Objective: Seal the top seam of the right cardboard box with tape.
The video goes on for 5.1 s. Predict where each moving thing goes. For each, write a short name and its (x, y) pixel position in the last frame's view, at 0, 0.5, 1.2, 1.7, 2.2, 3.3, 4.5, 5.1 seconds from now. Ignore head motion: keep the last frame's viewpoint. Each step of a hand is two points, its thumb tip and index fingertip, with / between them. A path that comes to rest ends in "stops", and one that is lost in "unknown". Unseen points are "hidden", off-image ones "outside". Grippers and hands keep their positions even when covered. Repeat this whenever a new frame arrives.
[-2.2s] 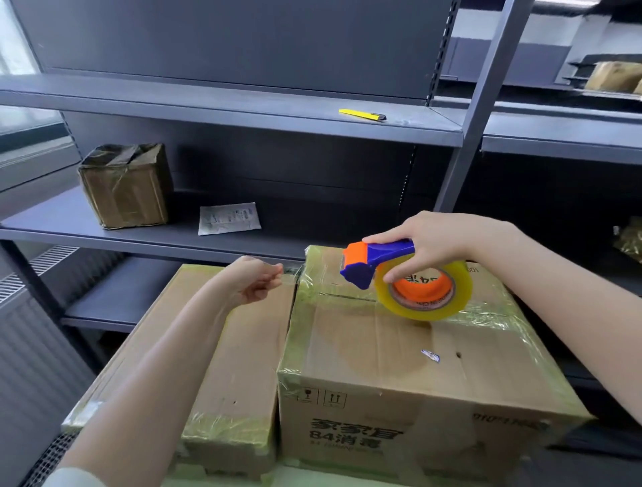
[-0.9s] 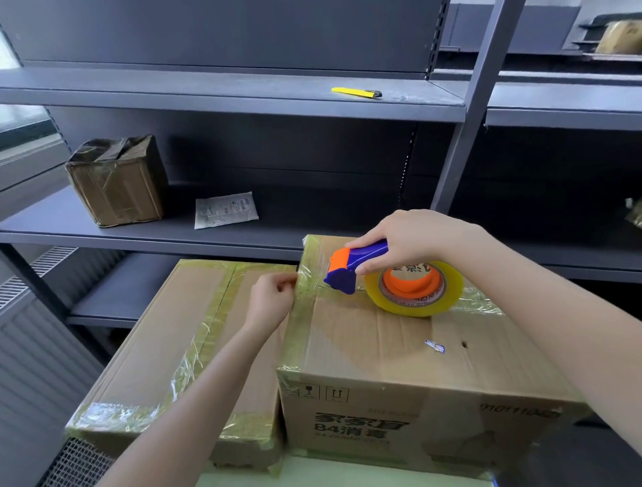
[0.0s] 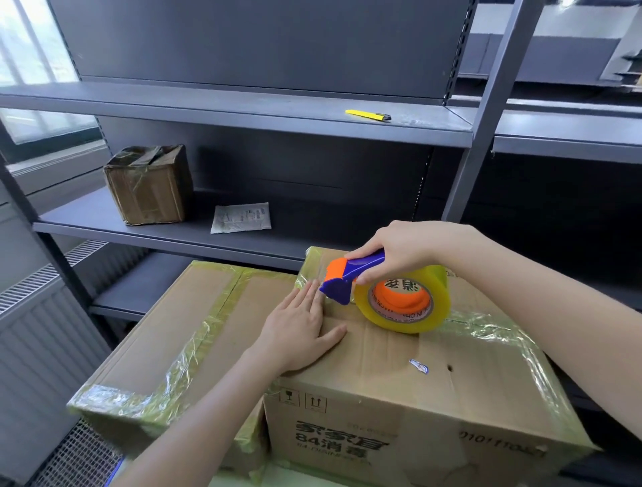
orange and blue tape dispenser with yellow tape roll: (391, 287) (442, 291) (462, 293) (454, 301) (426, 287) (554, 310) (555, 329) (578, 344)
left hand: (346, 322)/(327, 275) (355, 330)/(325, 275) (360, 319)/(332, 274) (392, 335)/(368, 283) (366, 333)/(344, 278) (400, 331)/(360, 277) (414, 356)/(386, 291) (522, 397)/(471, 309)
right hand: (352, 276)/(339, 250) (413, 286)/(383, 252) (453, 284)/(401, 246) (431, 275)/(386, 251) (410, 260)/(364, 236) (533, 293)/(482, 256) (541, 311)/(484, 272) (561, 322)/(514, 278)

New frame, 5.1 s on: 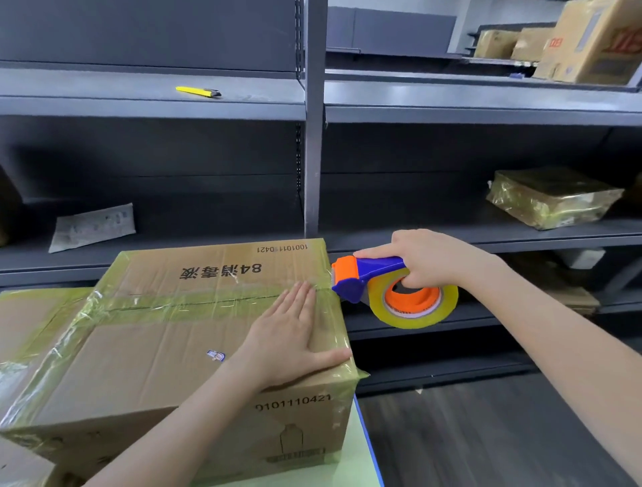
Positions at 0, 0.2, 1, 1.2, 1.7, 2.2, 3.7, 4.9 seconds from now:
orange and blue tape dispenser with yellow tape roll: (401, 288) (403, 299) (418, 313) (424, 310) (421, 306) (433, 302) (408, 294) (152, 282)
left hand: (351, 351)/(317, 279) (348, 356)/(318, 280) (365, 336)/(342, 278) (363, 331)/(345, 278) (354, 333)/(339, 276) (357, 330)/(339, 273) (372, 322)/(359, 312) (100, 313)/(113, 284)
right hand: (390, 272)/(347, 242) (393, 289)/(356, 249) (403, 303)/(373, 269) (409, 303)/(381, 265) (413, 302)/(382, 262) (416, 299)/(389, 264) (388, 285)/(369, 245) (195, 312)/(174, 271)

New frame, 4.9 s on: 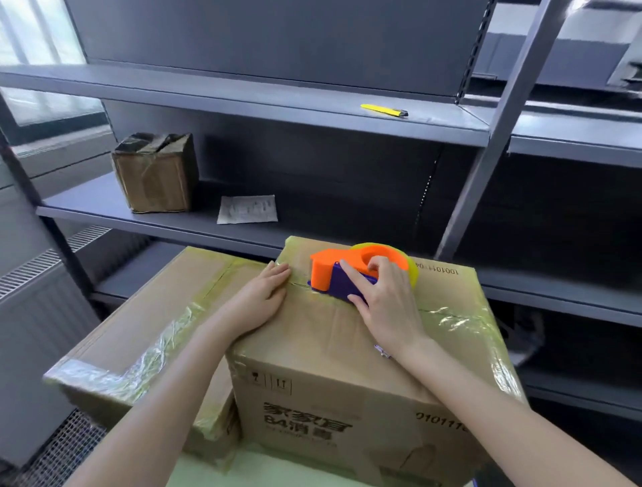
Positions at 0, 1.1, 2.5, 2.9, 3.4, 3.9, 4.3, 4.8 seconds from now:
orange and blue tape dispenser with yellow tape roll: (359, 273) (417, 307) (417, 307) (401, 303) (400, 302) (518, 341) (514, 353) (542, 409)
large cardboard box with printed Chinese text: (366, 356) (408, 377) (388, 369) (389, 377) stops
left hand: (284, 285)/(292, 264) (359, 356)/(321, 322) (381, 347)/(359, 323) (373, 335)/(370, 309) (375, 330)/(384, 325) (374, 282)/(382, 299) (362, 293)/(373, 306) (346, 308)/(350, 318)
right hand: (356, 306)/(349, 266) (467, 321)/(441, 302) (440, 328)/(415, 310) (409, 308)/(385, 256) (407, 305)/(399, 292) (427, 276)/(419, 258) (443, 331)/(413, 261) (426, 344)/(401, 274)

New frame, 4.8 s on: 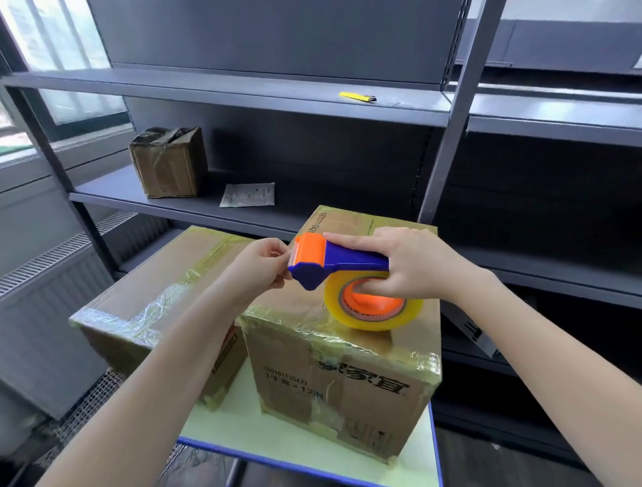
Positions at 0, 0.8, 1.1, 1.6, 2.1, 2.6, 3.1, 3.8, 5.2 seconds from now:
orange and blue tape dispenser with yellow tape roll: (361, 281) (161, 364) (225, 374) (296, 343) (315, 337) (335, 346) (341, 347) (370, 347) (486, 399)
left hand: (294, 256)/(296, 264) (250, 278)/(240, 296) (216, 278)/(212, 291) (230, 286)/(220, 301) (247, 304)/(233, 325) (243, 312)/(246, 311) (301, 350)/(310, 320) (277, 327)/(283, 305) (320, 345)/(317, 312)
right hand: (346, 279)/(324, 220) (271, 331)/(262, 271) (304, 333)/(282, 286) (324, 313)/(304, 283) (330, 312)/(312, 287) (338, 312)/(321, 291) (339, 312)/(321, 289) (364, 310)/(340, 288) (444, 351)/(409, 319)

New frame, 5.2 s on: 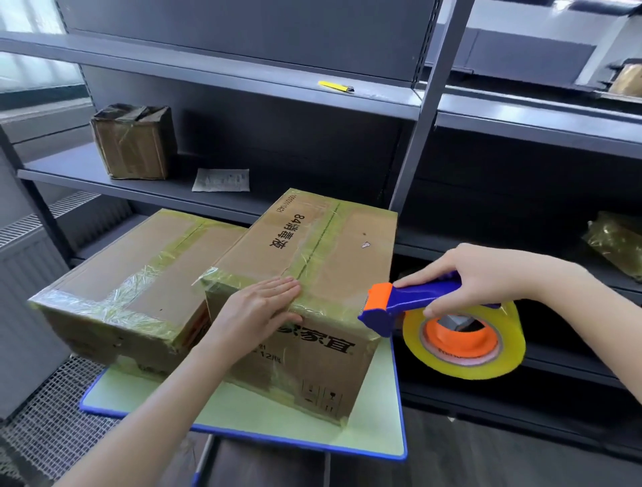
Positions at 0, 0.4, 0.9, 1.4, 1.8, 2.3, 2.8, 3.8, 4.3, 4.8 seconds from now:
orange and blue tape dispenser with yellow tape roll: (450, 325) (455, 331) (452, 340) (503, 367) (463, 372) (462, 386) (458, 355) (335, 245) (342, 244) (345, 248)
left hand: (301, 316)/(298, 287) (363, 344)/(359, 300) (370, 325)/(363, 309) (358, 329)/(355, 308) (356, 337)/(357, 311) (380, 336)/(359, 313) (368, 333)/(366, 309) (224, 264)/(213, 281) (233, 276)/(226, 299) (246, 305)/(239, 316)
right hand: (414, 310)/(384, 285) (423, 315)/(394, 286) (430, 327)/(399, 294) (475, 355)/(441, 320) (427, 348)/(402, 331) (426, 357)/(408, 340) (424, 325)/(421, 294) (318, 279)/(317, 233) (328, 269)/(313, 239) (244, 301)/(232, 273)

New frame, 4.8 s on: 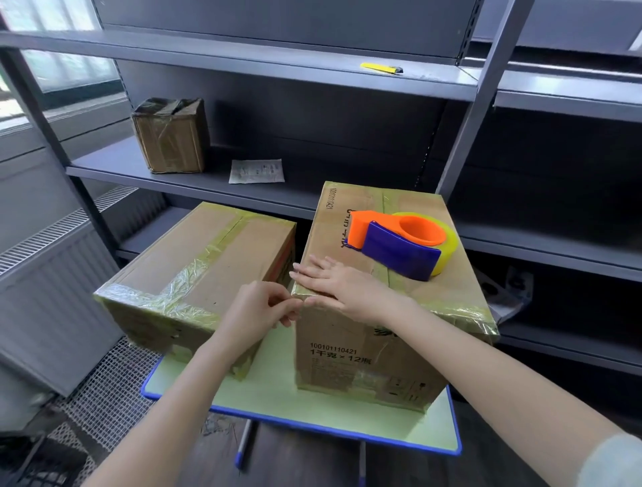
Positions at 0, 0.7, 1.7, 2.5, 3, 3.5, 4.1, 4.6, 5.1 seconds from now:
large cardboard box with printed Chinese text: (386, 296) (386, 296) (386, 296) (386, 296) (386, 296) (386, 296) (386, 296) (400, 300) (393, 303)
left hand: (305, 301)/(299, 312) (285, 304)/(286, 304) (391, 309)/(386, 287) (472, 319)/(469, 301) (481, 322)/(482, 300) (491, 322)/(476, 302) (461, 329)/(473, 302) (348, 274)/(351, 256) (363, 295)/(355, 277)
right hand: (303, 298)/(289, 269) (317, 301)/(296, 268) (405, 311)/(392, 274) (492, 302)/(473, 276) (491, 322)/(469, 278) (477, 326)/(465, 283) (474, 326)/(465, 284) (406, 299)/(399, 275) (411, 296)/(398, 288)

